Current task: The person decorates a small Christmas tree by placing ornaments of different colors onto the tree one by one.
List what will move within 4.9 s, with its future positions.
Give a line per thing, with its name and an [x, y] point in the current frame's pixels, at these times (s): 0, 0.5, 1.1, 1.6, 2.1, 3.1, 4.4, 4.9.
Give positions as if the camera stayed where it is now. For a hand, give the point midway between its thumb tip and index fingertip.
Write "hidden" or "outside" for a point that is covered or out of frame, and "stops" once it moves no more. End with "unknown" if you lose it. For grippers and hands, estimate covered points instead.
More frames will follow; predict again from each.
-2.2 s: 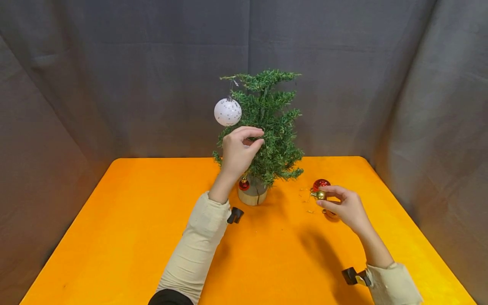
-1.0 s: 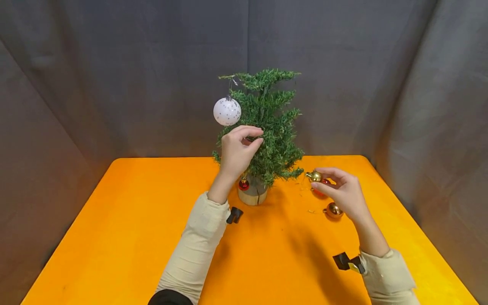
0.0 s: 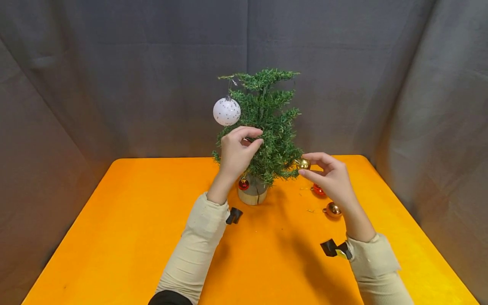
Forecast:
small gold ball ornament: [304, 164] [297, 155] [289, 146] [283, 142] [280, 142] [283, 145] [262, 162] [263, 162]
left hand: [263, 137] [263, 137] [263, 137] [266, 138] [269, 141] [268, 148] [265, 143] [261, 143]
right hand: [299, 164] [291, 155] [284, 145] [280, 142] [278, 142] [279, 146] [264, 150] [265, 147]

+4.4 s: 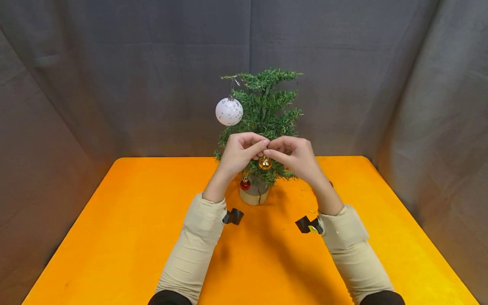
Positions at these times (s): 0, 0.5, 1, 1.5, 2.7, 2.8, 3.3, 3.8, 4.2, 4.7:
small gold ball ornament: [265, 163] [265, 162] [262, 157] [260, 152] [256, 156] stops
left hand: [267, 143] [263, 143] [263, 136] [266, 129] [262, 134] [262, 134] [262, 134] [261, 134] [262, 136] [264, 142]
right hand: [266, 151] [267, 147] [267, 140] [270, 133] [270, 136] [270, 136] [272, 138] [280, 138] [288, 141] [299, 147]

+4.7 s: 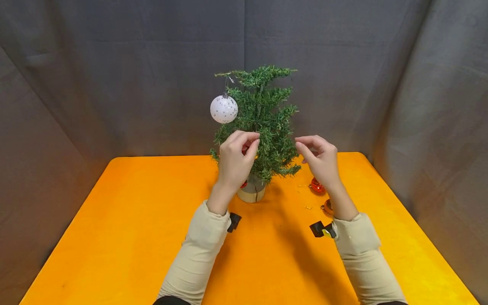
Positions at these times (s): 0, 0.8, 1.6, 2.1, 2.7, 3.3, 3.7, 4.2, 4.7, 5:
left hand: [260, 139] [266, 153] [266, 168] [265, 170] [267, 169] [273, 164] [275, 161] stops
right hand: [294, 144] [303, 153] [311, 158] [318, 164] [325, 169] [324, 181] [327, 190] [326, 200] stops

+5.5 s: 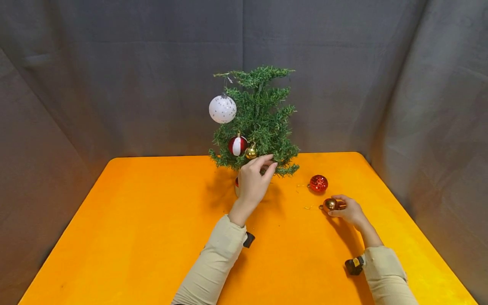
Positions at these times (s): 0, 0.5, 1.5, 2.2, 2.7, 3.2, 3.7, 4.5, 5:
shiny copper ball ornament: [330, 205] [329, 201] [328, 186] [326, 181] [322, 177] [319, 175] [314, 175] [307, 174] [301, 180]
left hand: [275, 159] [275, 159] [275, 159] [275, 163] [275, 165] [278, 168] [284, 172] [283, 172] [281, 168]
right hand: [326, 202] [325, 199] [324, 185] [322, 180] [319, 178] [316, 175] [311, 175] [305, 174] [298, 179]

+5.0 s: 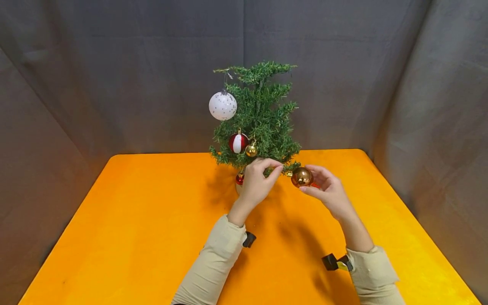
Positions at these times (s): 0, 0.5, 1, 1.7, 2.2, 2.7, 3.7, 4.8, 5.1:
shiny copper ball ornament: [302, 178] [292, 186] [275, 187] [279, 187] [278, 181] [280, 178] [278, 176] [279, 180] [279, 180]
left hand: [282, 166] [282, 165] [281, 165] [282, 164] [279, 161] [277, 155] [271, 153] [272, 157] [272, 158]
right hand: [300, 177] [291, 185] [284, 186] [281, 169] [282, 165] [282, 159] [278, 153] [283, 156] [283, 156]

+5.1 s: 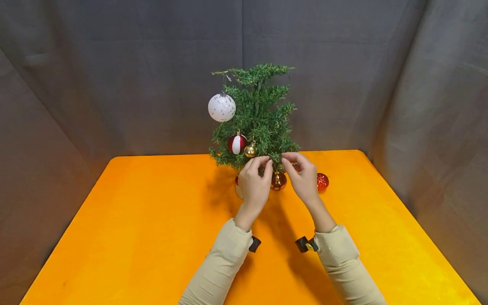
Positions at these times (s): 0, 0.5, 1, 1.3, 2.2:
left hand: [271, 159] [274, 158] [283, 152] [287, 146] [282, 119]
right hand: [282, 157] [286, 159] [289, 161] [291, 162] [309, 166]

